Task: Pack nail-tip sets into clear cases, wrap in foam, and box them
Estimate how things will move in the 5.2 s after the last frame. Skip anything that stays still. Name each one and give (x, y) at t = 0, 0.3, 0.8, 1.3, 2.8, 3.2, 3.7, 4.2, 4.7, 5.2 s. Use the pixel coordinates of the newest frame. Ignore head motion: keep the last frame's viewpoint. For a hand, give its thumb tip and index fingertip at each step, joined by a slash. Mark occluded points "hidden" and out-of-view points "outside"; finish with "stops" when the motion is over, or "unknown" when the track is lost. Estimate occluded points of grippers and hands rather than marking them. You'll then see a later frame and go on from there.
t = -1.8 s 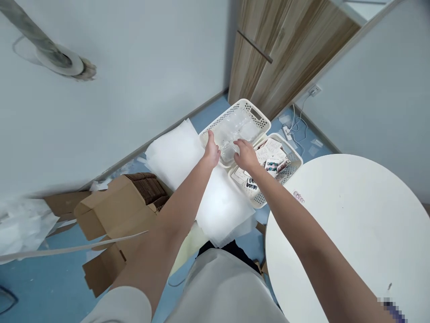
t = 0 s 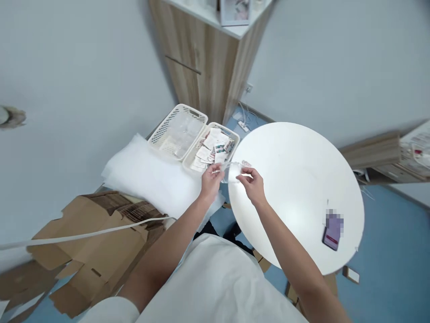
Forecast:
clear hinged plastic case: (232, 172) (288, 218) (317, 243) (311, 240) (317, 249) (317, 249) (316, 246) (323, 249) (322, 239) (319, 233)
left hand: (224, 171)/(221, 165) (283, 217)/(277, 205) (315, 265)/(312, 225) (308, 255)/(307, 226) (315, 268)/(313, 236) (318, 268)/(313, 234) (316, 266)/(312, 228) (326, 269)/(321, 233) (315, 247)/(309, 225) (306, 240)/(299, 229)
right hand: (239, 176)/(242, 171) (299, 225)/(297, 215) (329, 248)/(323, 239) (314, 259)/(318, 244) (319, 267)/(323, 254) (319, 264)/(324, 252) (317, 263)/(322, 246) (320, 261)/(327, 247) (323, 253)/(328, 238) (341, 234)/(335, 225)

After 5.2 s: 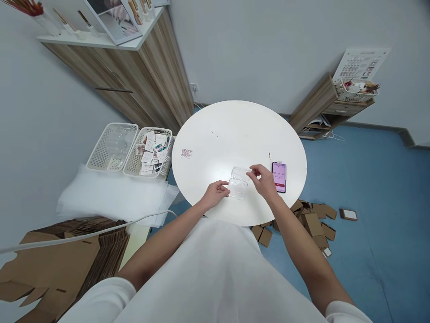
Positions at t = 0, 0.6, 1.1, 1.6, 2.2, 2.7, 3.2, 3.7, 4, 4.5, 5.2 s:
clear hinged plastic case: (239, 181) (238, 179) (236, 190) (240, 181) (238, 183) (237, 173) stops
left hand: (231, 191)/(229, 186) (230, 191)/(229, 186) (233, 180)/(236, 180) (233, 187)/(232, 178) (229, 190)/(231, 179) (231, 179)/(233, 174) (229, 181)/(226, 170) (226, 183)/(224, 171) (196, 175)/(196, 167) (179, 158)/(180, 150) (183, 159)/(185, 151)
right hand: (249, 174)/(248, 169) (252, 176)/(254, 166) (243, 186)/(237, 184) (248, 182)/(248, 181) (245, 190)/(245, 178) (243, 180)/(244, 170) (245, 182)/(247, 171) (245, 183)/(248, 173) (229, 179)/(231, 170) (195, 164)/(196, 156) (192, 161)/(194, 151)

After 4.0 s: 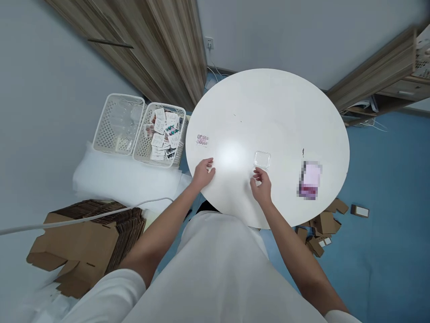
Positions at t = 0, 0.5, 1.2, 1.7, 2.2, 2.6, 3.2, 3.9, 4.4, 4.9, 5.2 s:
clear hinged plastic case: (261, 166) (261, 166) (261, 166) (261, 166) (261, 166) (261, 166) (261, 166) (261, 166) (261, 166) (261, 171) (263, 177)
card of pink nail tips: (202, 140) (202, 140) (205, 141) (204, 141) (206, 143) (225, 156) (261, 176) (259, 175) (259, 174) (258, 178) (260, 184)
left hand: (215, 169)/(215, 158) (195, 145)/(196, 135) (200, 146)/(202, 136) (199, 146)/(201, 134) (200, 149)/(203, 136) (216, 163)/(221, 148) (254, 184)/(258, 170) (254, 181)/(256, 168) (251, 180)/(245, 168) (253, 183)/(255, 177) (254, 185)/(252, 178)
right hand: (255, 179)/(258, 168) (214, 154)/(215, 144) (209, 149)/(212, 136) (209, 149)/(211, 137) (212, 152)/(215, 137) (229, 166)/(235, 150) (264, 186)/(267, 172) (262, 184)/(265, 170) (274, 184)/(274, 171) (268, 183)/(265, 171) (270, 190)/(269, 178)

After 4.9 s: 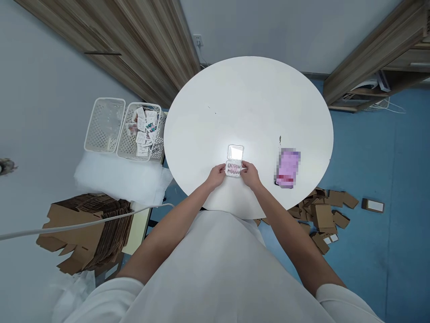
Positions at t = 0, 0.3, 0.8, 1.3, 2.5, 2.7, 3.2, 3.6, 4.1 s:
clear hinged plastic case: (234, 161) (233, 167) (223, 181) (225, 190) (230, 194) (232, 194) (236, 196) (242, 195) (245, 195)
card of pink nail tips: (233, 169) (232, 174) (221, 188) (222, 198) (231, 194) (233, 193) (236, 195) (242, 195) (245, 195)
left hand: (226, 174)/(229, 168) (224, 175)/(225, 169) (211, 190)/(215, 180) (209, 200)/(214, 189) (219, 194)/(223, 189) (222, 199)/(223, 187) (227, 202)/(228, 189) (234, 202)/(233, 188) (240, 215)/(233, 180)
right hand: (242, 173)/(241, 161) (241, 179)/(241, 168) (232, 191)/(237, 180) (236, 194)/(241, 182) (246, 195)/(244, 187) (247, 198)/(248, 187) (247, 202)/(249, 196) (252, 202)/(255, 196) (256, 200)/(258, 192)

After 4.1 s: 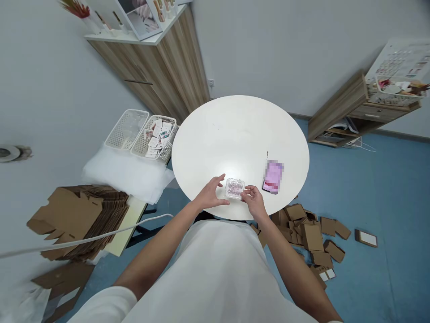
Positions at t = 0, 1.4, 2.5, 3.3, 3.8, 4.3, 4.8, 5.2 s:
clear hinged plastic case: (234, 188) (184, 152) (184, 146) stops
card of pink nail tips: (234, 188) (184, 152) (184, 146) stops
white foam sheet: (128, 174) (128, 174) (128, 174) (128, 174) (128, 174) (128, 174) (125, 172) (118, 172)
left hand: (229, 205)/(226, 175) (180, 159)/(184, 145) (179, 153)/(180, 138) (170, 173)/(172, 165) (154, 191)/(154, 184) (130, 193)/(127, 192) (121, 194)/(118, 189) (107, 186)/(116, 188)
right hand: (242, 193)/(245, 189) (186, 161)/(187, 152) (182, 155)/(188, 144) (192, 180)/(194, 169) (176, 190)/(174, 186) (142, 187)/(134, 188) (127, 193)/(118, 193) (123, 191)/(117, 195)

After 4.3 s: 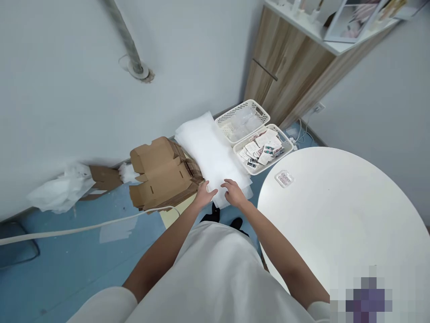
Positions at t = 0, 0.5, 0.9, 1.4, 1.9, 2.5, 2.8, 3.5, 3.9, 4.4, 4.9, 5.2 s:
white foam sheet: (212, 158) (211, 155) (212, 157) (215, 168) (228, 187) (281, 220) (286, 232) (295, 234) (292, 230) stops
left hand: (216, 189)/(209, 182) (207, 183)/(205, 174) (208, 174)/(207, 174) (208, 191)/(204, 185) (216, 197)/(210, 189) (261, 213)/(259, 194) (275, 229)/(281, 213) (295, 235)/(299, 224) (287, 247)/(293, 236) (290, 228)/(293, 214) (273, 177)/(273, 170) (277, 183)/(278, 177)
right hand: (229, 193)/(221, 187) (210, 185)/(203, 177) (216, 188)/(209, 187) (240, 187)/(237, 185) (244, 196)/(237, 186) (304, 263)/(312, 252) (311, 281)/(313, 269) (311, 279)/(319, 272) (315, 274)/(315, 262) (315, 259)/(318, 251) (289, 193)/(293, 188) (290, 199)/(295, 193)

